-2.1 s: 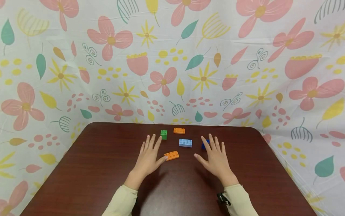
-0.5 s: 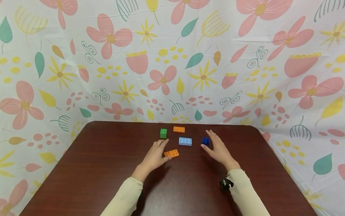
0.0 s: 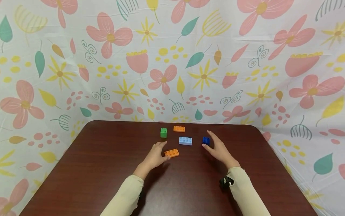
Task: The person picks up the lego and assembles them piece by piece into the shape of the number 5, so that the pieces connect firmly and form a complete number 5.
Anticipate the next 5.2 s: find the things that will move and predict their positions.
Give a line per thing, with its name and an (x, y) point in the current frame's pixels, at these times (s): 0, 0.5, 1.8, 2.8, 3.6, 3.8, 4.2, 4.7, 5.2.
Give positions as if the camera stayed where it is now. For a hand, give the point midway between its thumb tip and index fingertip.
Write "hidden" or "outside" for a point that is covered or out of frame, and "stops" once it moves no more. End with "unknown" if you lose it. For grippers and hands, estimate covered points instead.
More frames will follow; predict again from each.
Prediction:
flat orange lego plate: (171, 153) (171, 153) (172, 153) (173, 155) (176, 158) (177, 159) (179, 162) (181, 165) (181, 166)
dark blue square lego brick: (206, 142) (206, 142) (206, 142) (206, 142) (204, 144) (202, 144) (197, 147) (194, 149) (193, 151)
left hand: (174, 150) (174, 150) (176, 155) (177, 156) (180, 158) (180, 159) (182, 163) (184, 167) (184, 167)
right hand: (211, 138) (212, 138) (213, 140) (213, 141) (210, 142) (209, 143) (204, 145) (199, 148) (199, 150)

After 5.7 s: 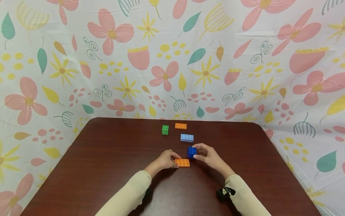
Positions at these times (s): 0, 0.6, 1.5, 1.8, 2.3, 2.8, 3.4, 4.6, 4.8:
dark blue square lego brick: (192, 152) (189, 157) (188, 159) stops
right hand: (198, 152) (196, 156) (194, 159) stops

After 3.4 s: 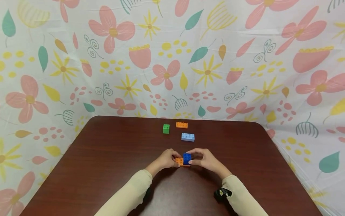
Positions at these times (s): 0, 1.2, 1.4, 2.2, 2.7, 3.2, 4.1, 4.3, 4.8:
left hand: (186, 163) (186, 163) (186, 163) (186, 163) (186, 163) (186, 163) (186, 155) (186, 152) (185, 145)

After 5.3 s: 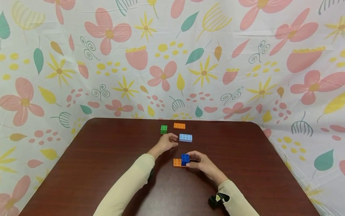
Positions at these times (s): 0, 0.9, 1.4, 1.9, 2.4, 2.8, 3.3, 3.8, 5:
light blue long lego brick: (185, 138) (185, 138) (186, 138) (186, 138) (186, 138) (187, 138) (184, 139) (182, 139) (175, 145)
left hand: (183, 141) (187, 135) (189, 136) (190, 138) (190, 138) (191, 138) (189, 139) (186, 140) (180, 147)

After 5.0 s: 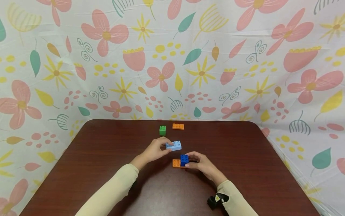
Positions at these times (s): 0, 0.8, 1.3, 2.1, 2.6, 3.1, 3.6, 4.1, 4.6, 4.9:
light blue long lego brick: (174, 146) (178, 155) (180, 156) stops
left hand: (179, 148) (182, 157) (184, 159) (186, 159) (186, 159) (186, 159) (186, 160) (185, 159) (185, 158) (185, 154)

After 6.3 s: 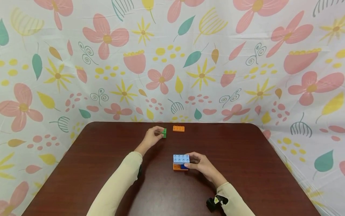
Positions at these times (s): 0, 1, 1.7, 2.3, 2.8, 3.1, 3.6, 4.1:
green square lego brick: (163, 133) (163, 133) (165, 134) (166, 133) (168, 135) (170, 137) (173, 142) (174, 146)
left hand: (169, 132) (168, 132) (170, 133) (171, 132) (173, 134) (176, 137) (178, 141) (180, 145)

